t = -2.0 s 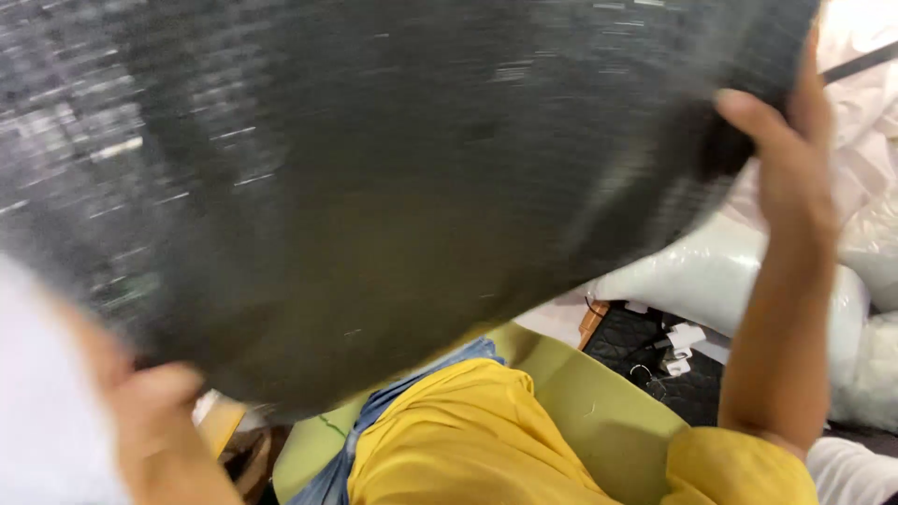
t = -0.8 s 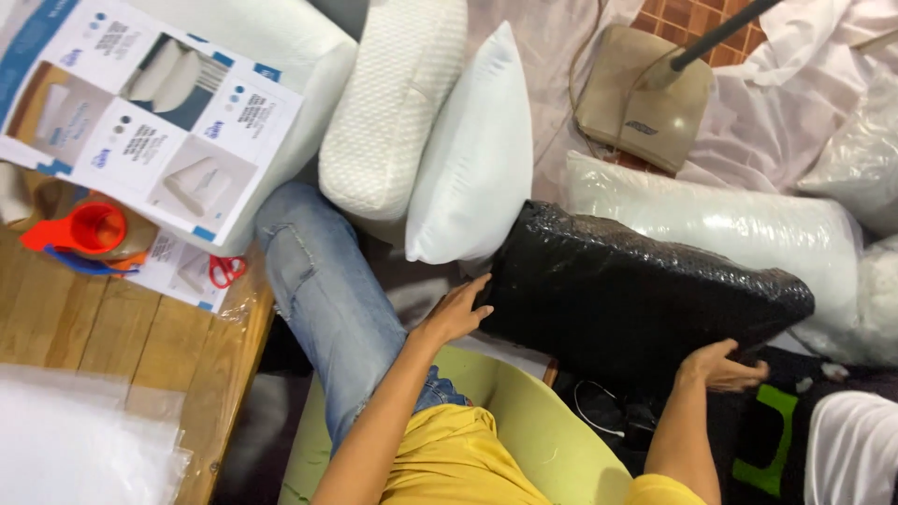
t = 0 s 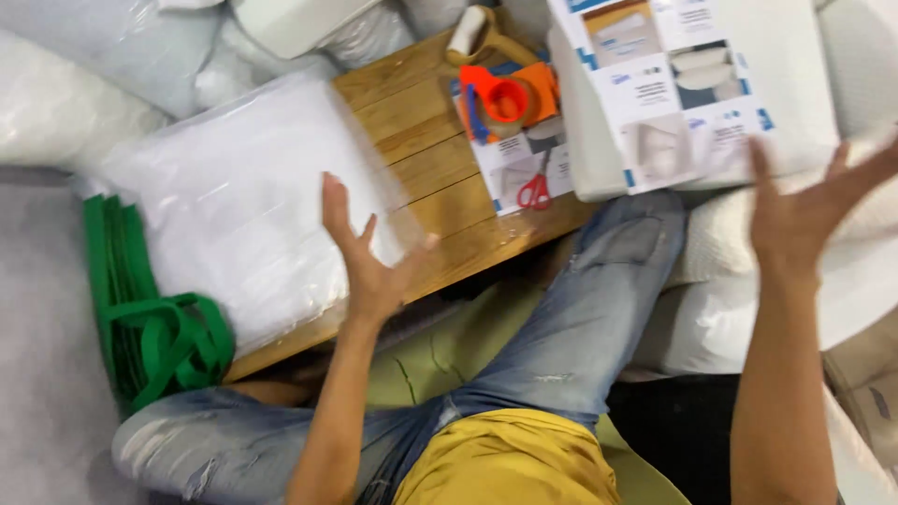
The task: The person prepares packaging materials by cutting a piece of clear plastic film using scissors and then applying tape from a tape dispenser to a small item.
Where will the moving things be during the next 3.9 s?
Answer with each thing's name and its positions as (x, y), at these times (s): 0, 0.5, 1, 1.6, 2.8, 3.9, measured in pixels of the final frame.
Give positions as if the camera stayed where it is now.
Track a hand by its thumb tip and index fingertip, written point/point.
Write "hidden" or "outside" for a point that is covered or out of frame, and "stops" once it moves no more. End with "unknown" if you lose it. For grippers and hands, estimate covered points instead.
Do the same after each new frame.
orange and blue tape dispenser: (498, 102) (498, 102) (498, 102) (498, 102) (498, 102) (519, 107)
left hand: (434, 243)/(337, 187) (224, 274)/(207, 264) (293, 258)/(277, 235) (272, 272)/(255, 253) (241, 256)/(233, 227) (496, 144)/(493, 119)
right hand: (754, 141)/outside (569, 155)/(588, 129) (353, 227)/(367, 186) (349, 247)/(358, 218) (366, 250)/(364, 226) (513, 147)/(514, 112)

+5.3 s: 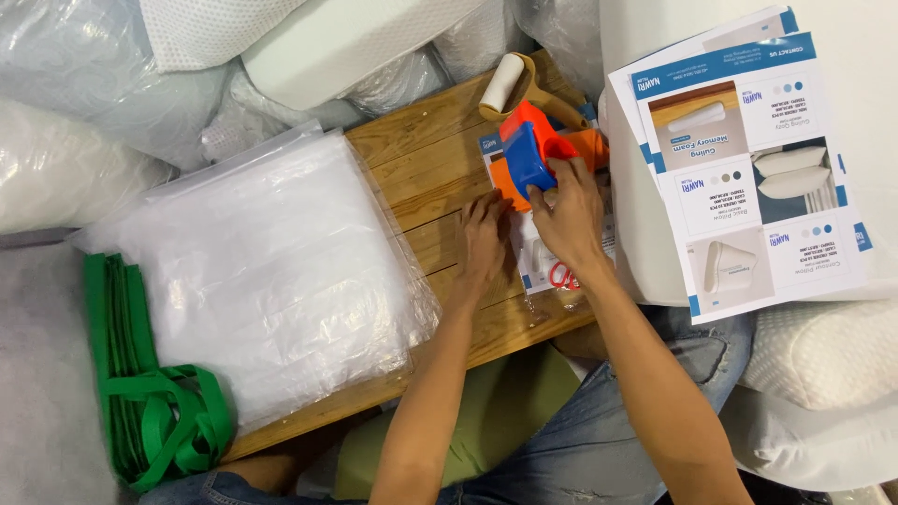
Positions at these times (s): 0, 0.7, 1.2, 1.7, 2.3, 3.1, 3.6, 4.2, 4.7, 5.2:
orange and blue tape dispenser: (537, 154) (473, 173) (436, 211) (443, 207) (451, 202) (454, 201) (445, 207) (451, 209) (455, 218) (455, 218)
left hand: (504, 222)/(508, 199) (461, 228)/(435, 212) (440, 242)/(432, 232) (437, 236)/(435, 231) (434, 240)/(433, 233) (443, 244)/(440, 246) (434, 268)/(433, 268) (419, 282)/(415, 267) (449, 264)/(442, 252) (480, 264)/(474, 254)
right hand: (530, 188)/(546, 162) (474, 218)/(475, 195) (442, 249)/(441, 221) (447, 244)/(448, 218) (454, 237)/(454, 212) (460, 237)/(455, 218) (465, 237)/(446, 231) (455, 243)/(449, 226) (496, 228)/(498, 219) (478, 247)/(482, 234)

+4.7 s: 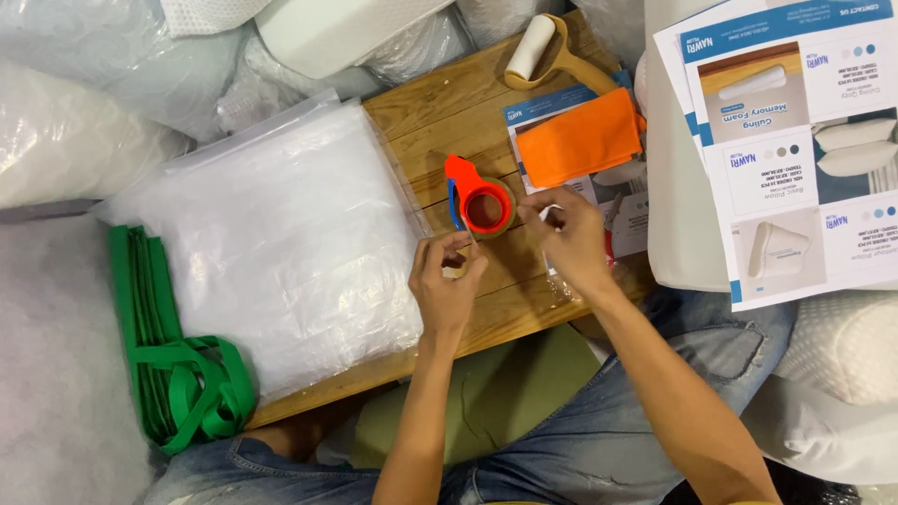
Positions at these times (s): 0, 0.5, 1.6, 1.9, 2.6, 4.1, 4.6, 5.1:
orange and blue tape dispenser: (478, 201) (478, 201) (478, 196) (476, 184) stops
left hand: (471, 249)/(464, 236) (504, 249)/(498, 239) (497, 234)/(500, 225) (472, 232)/(486, 219) (496, 216)/(491, 219) (480, 211)/(479, 210) (490, 207)/(490, 199) (489, 211)/(496, 202)
right hand: (522, 211)/(525, 202) (502, 231)/(507, 217) (521, 217)/(520, 211) (511, 219)/(509, 213) (504, 228)/(508, 211) (524, 226)/(518, 210) (517, 209)/(510, 197) (514, 217)/(511, 204)

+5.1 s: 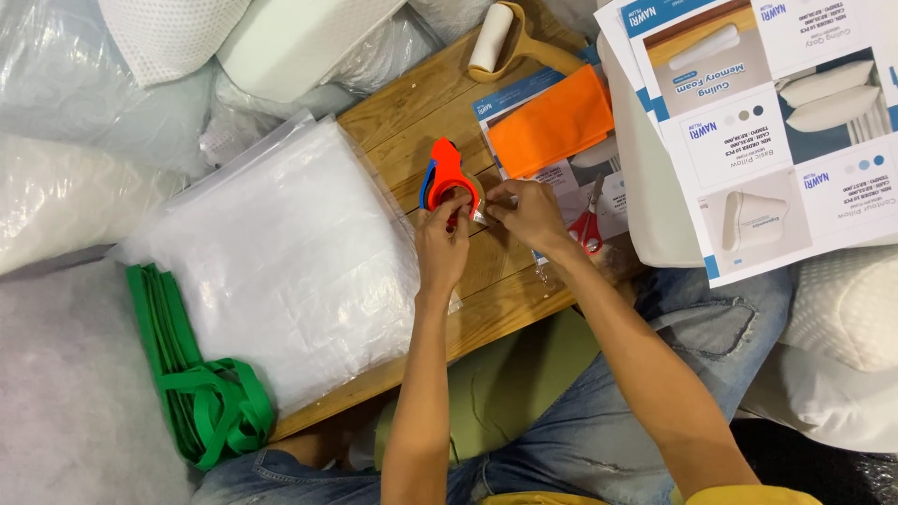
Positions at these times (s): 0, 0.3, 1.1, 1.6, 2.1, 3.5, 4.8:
left hand: (464, 209)/(469, 199) (460, 214)/(468, 200) (460, 215)/(468, 197) (461, 214)/(470, 195) (462, 215)/(470, 195) (458, 213)/(464, 201) (444, 221)/(452, 209)
right hand: (492, 211)/(488, 198) (492, 213)/(488, 201) (491, 215)/(491, 205) (489, 214)/(489, 206) (492, 211)/(490, 209) (495, 212)/(499, 210) (513, 194)/(519, 190)

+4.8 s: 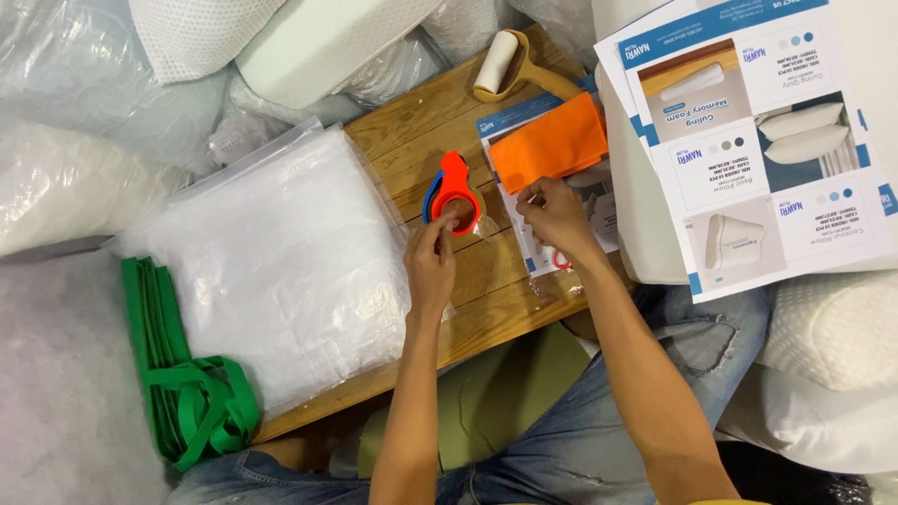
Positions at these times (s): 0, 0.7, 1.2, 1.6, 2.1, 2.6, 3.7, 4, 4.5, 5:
orange and blue tape dispenser: (452, 195) (449, 195) (413, 219) (418, 226) (432, 221) (435, 225) (446, 220) stops
left hand: (447, 228)/(455, 217) (428, 247)/(424, 216) (364, 260)/(378, 242) (418, 267)/(403, 245) (420, 253)/(391, 238) (416, 225)/(409, 213) (410, 216)/(409, 212) (409, 219)/(410, 217) (424, 230)/(419, 234) (423, 227)/(420, 223)
right hand: (514, 207)/(520, 203) (440, 236)/(435, 220) (446, 270)/(448, 243) (448, 295)/(452, 260) (442, 259)/(454, 240) (444, 257)/(457, 240) (450, 255)/(457, 239) (449, 259)/(458, 242) (449, 249)/(461, 233) (454, 246)/(463, 233)

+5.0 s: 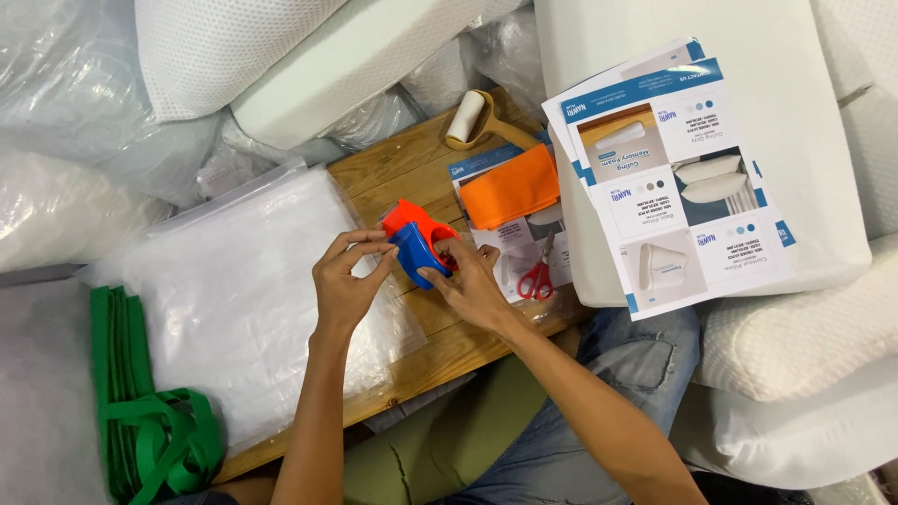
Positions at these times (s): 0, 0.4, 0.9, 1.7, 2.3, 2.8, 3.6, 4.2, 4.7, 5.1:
orange and blue tape dispenser: (420, 243) (419, 245) (423, 244) (424, 247) (419, 246) (406, 257) (406, 270) (411, 263) stops
left hand: (394, 249)/(392, 245) (388, 252)/(386, 249) (382, 238)/(382, 244) (364, 242)/(358, 244) (357, 239)/(352, 241) (336, 247)/(336, 252) (345, 267)/(342, 265) (337, 252)/(337, 257) (308, 242)/(310, 247) (357, 275)/(353, 277)
right hand: (422, 269)/(431, 257) (422, 269)/(429, 254) (422, 268)/(429, 255) (427, 272)/(434, 258) (427, 270)/(433, 255) (426, 279)/(431, 262) (410, 303)/(420, 254) (417, 297)/(427, 250) stops

